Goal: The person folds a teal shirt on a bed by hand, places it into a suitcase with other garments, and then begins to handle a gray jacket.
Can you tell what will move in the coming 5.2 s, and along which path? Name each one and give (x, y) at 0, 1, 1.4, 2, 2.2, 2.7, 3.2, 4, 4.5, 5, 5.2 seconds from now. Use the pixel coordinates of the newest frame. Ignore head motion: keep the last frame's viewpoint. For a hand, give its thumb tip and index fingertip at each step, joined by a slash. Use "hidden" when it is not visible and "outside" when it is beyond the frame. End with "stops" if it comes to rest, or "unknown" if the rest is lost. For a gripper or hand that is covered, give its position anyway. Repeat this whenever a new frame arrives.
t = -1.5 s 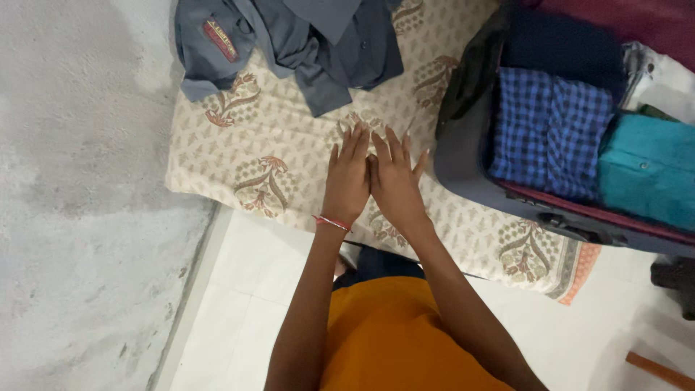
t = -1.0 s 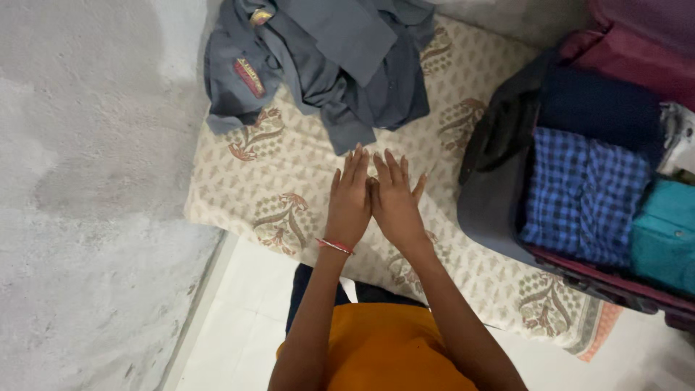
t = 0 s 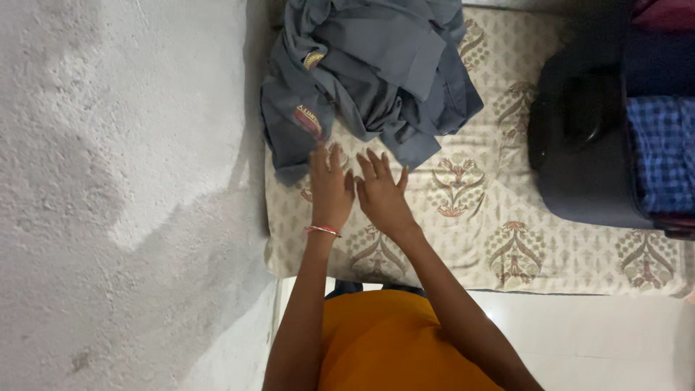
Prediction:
gray jacket with patches: (358, 76) (373, 80) (372, 76) (379, 100) (386, 103) (411, 132) (438, 141) (443, 149) (445, 152) (450, 146) (447, 142)
left hand: (349, 174)/(336, 143) (313, 155)/(277, 148) (325, 142)/(314, 129) (404, 186)/(409, 171) (414, 187)/(414, 192) (405, 168)/(362, 157) (507, 214)/(494, 192) (451, 154)/(434, 171) (372, 139)/(371, 170) (499, 219)/(452, 159) (439, 175)/(428, 141)
right hand: (359, 183)/(361, 157) (355, 198)/(358, 175) (353, 181)/(356, 169) (406, 159)/(398, 156) (435, 171)/(427, 178) (552, 218)/(538, 217) (535, 191)/(500, 189) (519, 176)/(503, 185) (616, 160)/(607, 186) (526, 173)/(526, 169) (522, 171)/(519, 161)

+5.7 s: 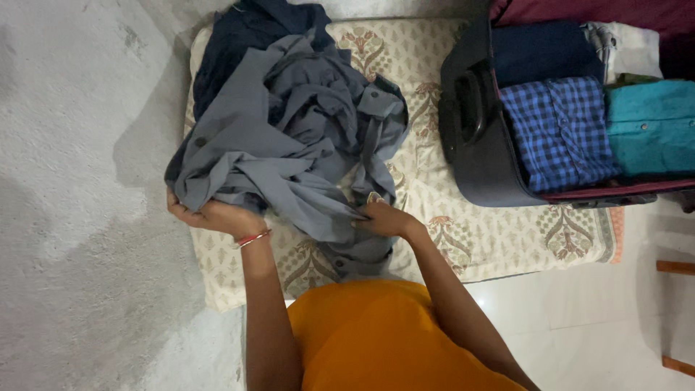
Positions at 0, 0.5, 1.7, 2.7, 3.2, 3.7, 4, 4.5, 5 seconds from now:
gray jacket with patches: (277, 168) (274, 193) (279, 206) (268, 192) (271, 187) (274, 191) (271, 188) (266, 187) (271, 194)
dark blue-gray garment: (320, 109) (320, 109) (371, 79) (379, 75) (394, 44) stops
left hand: (190, 181)/(175, 179) (300, 173)/(260, 145) (233, 201)/(214, 206) (318, 225)/(303, 191) (308, 197)/(296, 181) (315, 201)/(298, 189) (316, 199)/(300, 188) (302, 190)/(294, 173) (361, 219)/(359, 190)
right hand: (353, 225)/(362, 218) (329, 215)/(333, 213) (433, 83)/(454, 68) (397, 144)/(412, 125) (408, 58)/(443, 41) (356, 208)/(348, 207) (361, 161)/(359, 158) (359, 113)/(357, 90) (356, 159)/(355, 151)

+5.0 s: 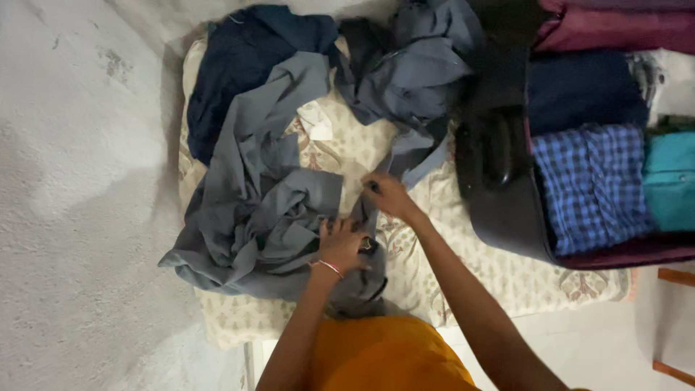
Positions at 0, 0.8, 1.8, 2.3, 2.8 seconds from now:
gray jacket with patches: (271, 217) (238, 163) stops
maroon-lined suitcase lid: (619, 13) (619, 13) (619, 13) outside outside
left hand: (367, 260)/(367, 227) (426, 238)/(426, 219) outside outside outside
right hand: (364, 188)/(364, 178) (427, 246)/(430, 221) unknown

